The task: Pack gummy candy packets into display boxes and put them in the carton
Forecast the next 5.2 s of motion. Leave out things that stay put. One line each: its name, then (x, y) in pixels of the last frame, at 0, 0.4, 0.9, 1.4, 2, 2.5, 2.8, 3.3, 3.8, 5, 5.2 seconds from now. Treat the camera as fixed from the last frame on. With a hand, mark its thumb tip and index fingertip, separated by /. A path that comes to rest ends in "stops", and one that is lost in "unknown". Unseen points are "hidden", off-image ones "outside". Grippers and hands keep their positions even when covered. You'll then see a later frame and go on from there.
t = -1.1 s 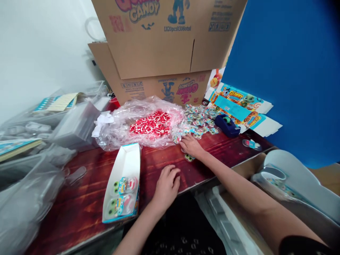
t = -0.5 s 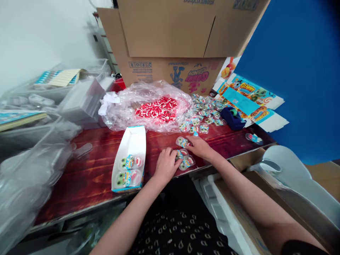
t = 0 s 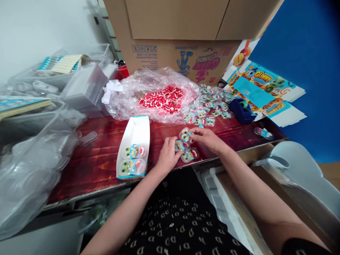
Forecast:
stack of gummy candy packets: (182, 147) (179, 143) (178, 145) (184, 155) (186, 152) (186, 152) (187, 153) (187, 155) (188, 154) (186, 154) (185, 153)
gummy candy packet: hidden hidden hidden hidden (204, 120) (202, 125) (193, 134) (186, 141) (186, 144) hidden hidden
left hand: (181, 151)/(179, 139) (182, 148)/(177, 134) (176, 147)/(174, 141) (181, 158)/(182, 153) (181, 155)/(184, 145) (182, 156)/(186, 148) (182, 157)/(186, 150) (184, 157)/(188, 150) (182, 158)/(188, 151) (183, 158)/(185, 144) (182, 158)/(184, 148)
right hand: (189, 137)/(186, 135) (185, 144)/(180, 139) (192, 154)/(186, 146) (190, 147)/(185, 143) (203, 120)/(200, 117) (199, 126)/(201, 125) (191, 134)/(194, 133) (186, 143)/(187, 139) (187, 144)/(187, 140) (187, 147)/(184, 150) (198, 132)/(197, 136)

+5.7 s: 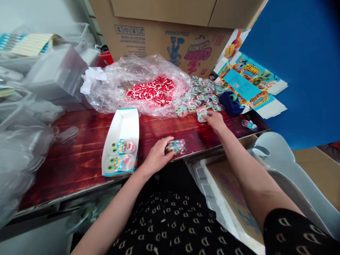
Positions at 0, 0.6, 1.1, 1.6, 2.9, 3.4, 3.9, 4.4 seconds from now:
gummy candy packet: (202, 114) (177, 134) hidden hidden hidden hidden hidden hidden
gummy candy packet: (192, 107) (192, 107) (192, 107) (192, 107) (180, 134) (178, 137) hidden hidden
right hand: (200, 116)/(201, 116) (180, 137)/(180, 132) (181, 137)/(178, 137) (192, 115)/(190, 118) (183, 135)/(182, 126) (183, 139)/(181, 135) (180, 139)/(176, 135) (178, 155)/(169, 141)

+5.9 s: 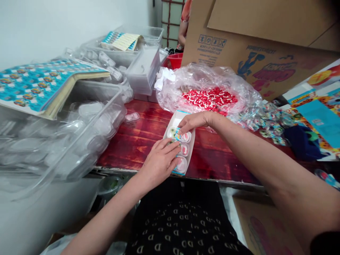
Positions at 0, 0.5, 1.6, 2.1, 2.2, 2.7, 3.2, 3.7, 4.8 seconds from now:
stack of gummy candy packets: hidden hidden hidden hidden hidden (229, 163) (238, 172) (239, 172) (235, 160)
gummy candy packet: (328, 178) (328, 178) (328, 178) (328, 178) (328, 178) (328, 178) (328, 178) (328, 178) (314, 170)
gummy candy packet: hidden hidden hidden (245, 138) (237, 141) (229, 143) stops
gummy candy packet: hidden hidden hidden hidden hidden (253, 168) (246, 164) (261, 158) hidden
left hand: (180, 158)/(183, 150) (178, 146)/(180, 138) (246, 198)/(262, 197) (239, 164)/(243, 159) (238, 160)/(239, 146) (226, 162)/(228, 160) (234, 170)/(236, 172) (239, 172)/(237, 172) (234, 165)/(234, 152)

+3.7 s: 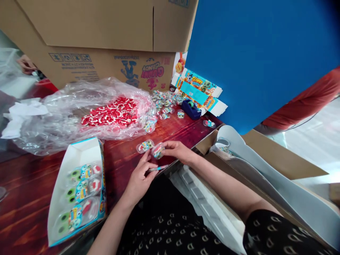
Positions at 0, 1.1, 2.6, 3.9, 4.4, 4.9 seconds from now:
stack of gummy candy packets: (158, 169) (152, 161) (154, 167) (151, 169) stops
gummy candy packet: (145, 146) (145, 146) (145, 146) (149, 158) hidden hidden
gummy candy packet: (181, 114) (181, 114) (181, 114) (181, 114) (181, 114) (173, 122)
left hand: (156, 170)/(157, 169) (151, 166)/(148, 154) (150, 173)/(151, 162) (150, 176)/(149, 165) (151, 175)/(150, 162) (150, 176)/(149, 166)
right hand: (161, 153)/(158, 149) (203, 129)/(205, 127) (158, 161)/(153, 158) (153, 157)/(151, 149) (162, 160)/(153, 159) unknown

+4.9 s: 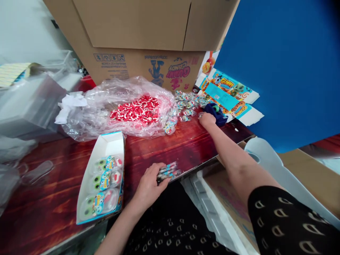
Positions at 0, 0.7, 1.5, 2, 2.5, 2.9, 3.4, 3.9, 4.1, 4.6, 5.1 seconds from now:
gummy candy packet: (194, 127) (176, 143) hidden hidden hidden hidden hidden hidden hidden hidden hidden
gummy candy packet: hidden hidden hidden (184, 118) (186, 128) (184, 128) (173, 145) (172, 148) (174, 146) (163, 158) hidden
left hand: (166, 178)/(166, 168) (168, 180)/(168, 168) (167, 179)/(168, 169) (167, 179)/(166, 162) (167, 179)/(168, 164) (168, 179)/(168, 163) (169, 180)/(169, 164) (168, 180)/(168, 163) (168, 180)/(168, 165) (168, 180)/(167, 165) (170, 179)/(165, 157)

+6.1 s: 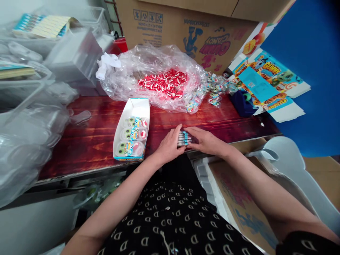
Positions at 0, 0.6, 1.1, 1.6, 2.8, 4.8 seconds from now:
stack of gummy candy packets: (184, 139) (187, 139) (183, 118) (139, 109) hidden (127, 121)
left hand: (183, 146)/(183, 127) (182, 148)/(182, 127) (140, 136)/(146, 128) (137, 134)/(136, 125) (134, 133)/(135, 125) unknown
right hand: (188, 145)/(182, 130) (188, 145)/(182, 134) (177, 125)/(176, 115) (129, 110)/(137, 111) unknown

